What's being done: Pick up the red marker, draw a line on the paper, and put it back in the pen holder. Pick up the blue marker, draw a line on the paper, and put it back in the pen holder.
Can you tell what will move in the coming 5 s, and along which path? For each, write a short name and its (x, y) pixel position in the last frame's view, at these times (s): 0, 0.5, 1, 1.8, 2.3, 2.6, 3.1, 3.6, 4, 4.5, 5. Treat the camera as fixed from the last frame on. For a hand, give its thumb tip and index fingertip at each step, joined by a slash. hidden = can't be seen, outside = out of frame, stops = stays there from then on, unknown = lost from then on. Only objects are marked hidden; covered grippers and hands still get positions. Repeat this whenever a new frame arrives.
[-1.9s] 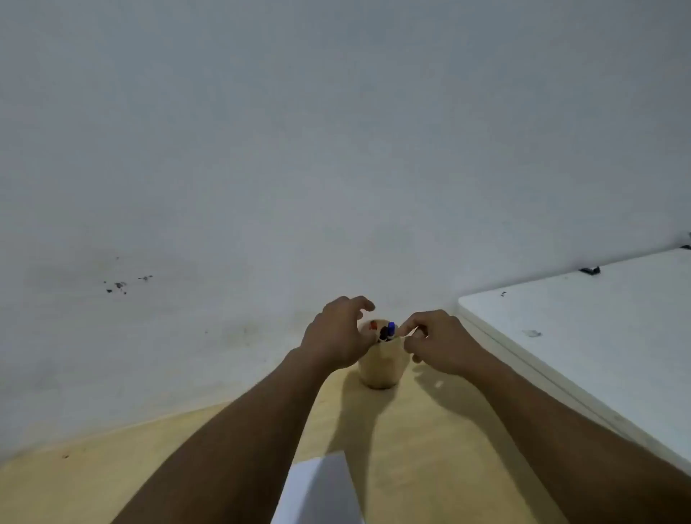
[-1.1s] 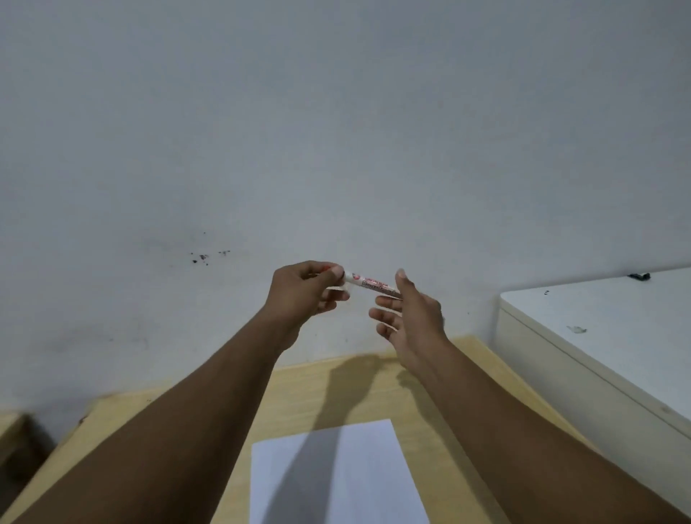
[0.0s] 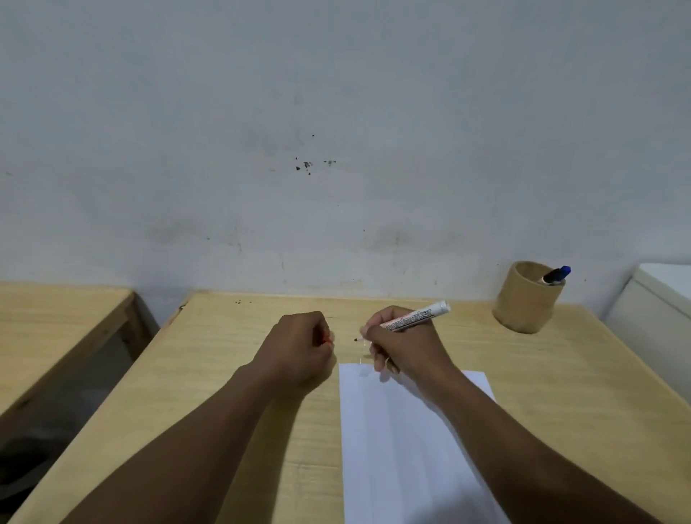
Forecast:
red marker: (406, 321) (385, 347) (395, 338) (485, 288) (507, 274) (503, 241) (524, 267) stops
blue marker: (560, 274) (560, 274) (560, 274) (560, 274) (560, 274) (560, 274) (560, 274) (573, 259) (535, 263) (406, 241) (409, 289)
red marker cap: (326, 338) (322, 344) (323, 344) (420, 281) (455, 238) (474, 214) (527, 258) stops
blue marker cap: (564, 271) (564, 271) (564, 271) (564, 271) (564, 271) (564, 271) (564, 271) (579, 242) (529, 220) (371, 232) (309, 311)
left hand: (324, 344)/(327, 344) (325, 354)/(325, 349) (326, 352)/(326, 348) (427, 287)/(427, 279) (471, 265)/(466, 271) (490, 218)/(481, 223) (543, 268)/(537, 251) (585, 234)/(572, 231) (536, 201)/(525, 208) (364, 215)/(366, 246) (305, 287)/(298, 323)
right hand: (363, 331)/(369, 334) (347, 354)/(355, 364) (356, 340)/(364, 350) (466, 278)/(462, 286) (491, 253)/(478, 274) (542, 259)/(539, 279) (561, 288)/(553, 276) (573, 251)/(574, 251) (520, 229)/(532, 228) (439, 241)/(426, 244) (387, 282)/(375, 286)

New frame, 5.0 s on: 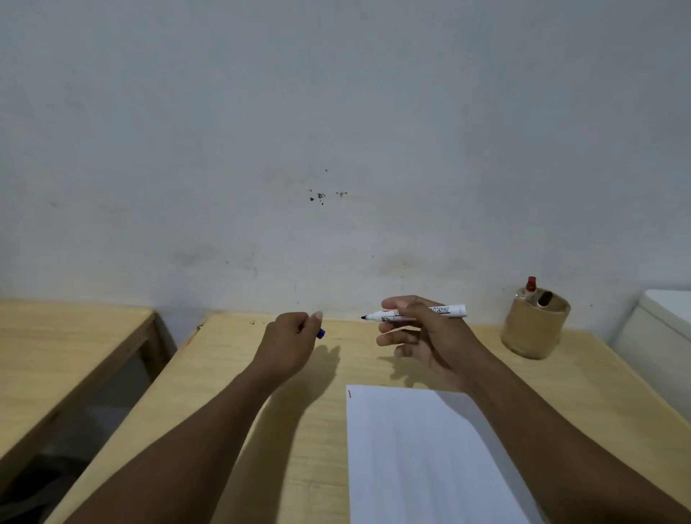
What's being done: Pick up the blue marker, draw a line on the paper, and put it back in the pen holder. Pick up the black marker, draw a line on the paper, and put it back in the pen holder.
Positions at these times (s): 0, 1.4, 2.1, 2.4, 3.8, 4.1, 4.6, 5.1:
blue marker: (416, 313) (445, 334) (534, 312) (547, 248) hidden (549, 301) stops
black marker: (544, 300) (544, 300) (544, 300) (544, 300) (540, 245) (455, 251) (403, 311) (417, 322)
blue marker cap: (321, 333) (374, 326) (487, 297) (520, 228) hidden (550, 299) stops
black marker cap: (545, 298) (545, 298) (545, 298) (545, 298) (528, 212) (421, 225) (360, 311) (351, 333)
left hand: (317, 310)/(309, 344) (367, 322)/(370, 334) (479, 290)/(480, 302) (519, 223)/(514, 236) (537, 196)/(528, 206) (423, 207)/(419, 231) (354, 293)/(367, 320) (332, 339)/(314, 361)
right hand: (394, 307)/(383, 310) (421, 317)/(417, 326) (512, 297)/(502, 300) (565, 259)/(549, 280) (522, 256)/(521, 255) (465, 240)/(453, 248) (378, 293)/(372, 310) (389, 317)/(380, 324)

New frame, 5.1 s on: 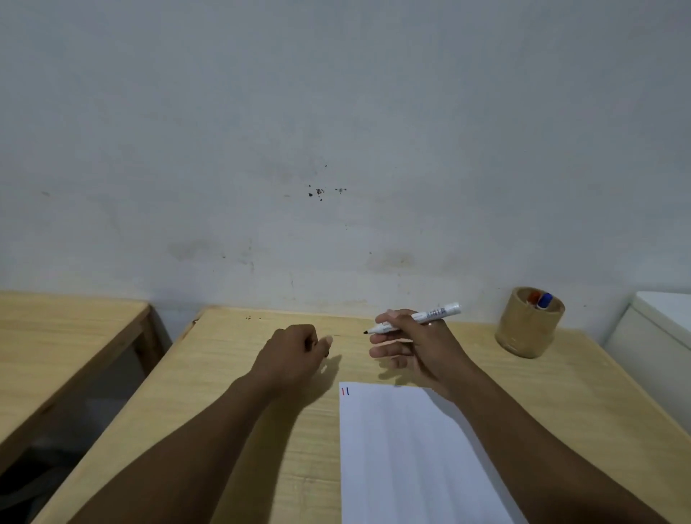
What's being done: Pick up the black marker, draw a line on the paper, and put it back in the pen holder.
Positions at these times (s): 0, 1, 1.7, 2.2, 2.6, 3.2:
black marker: (413, 320) (390, 370) (439, 322) (479, 310) (476, 307) (533, 269)
black marker cap: (347, 330) (329, 370) (343, 338) (421, 299) (435, 293) (520, 242)
left hand: (328, 335)/(310, 357) (338, 371)/(323, 372) (340, 330)/(342, 343) (420, 294)/(425, 303) (437, 285)/(434, 301) (535, 242)/(524, 249)
right hand: (386, 315)/(377, 322) (355, 383)/(362, 387) (407, 310)/(409, 319) (461, 301)/(449, 302) (470, 292)/(452, 306) (541, 298)/(535, 292)

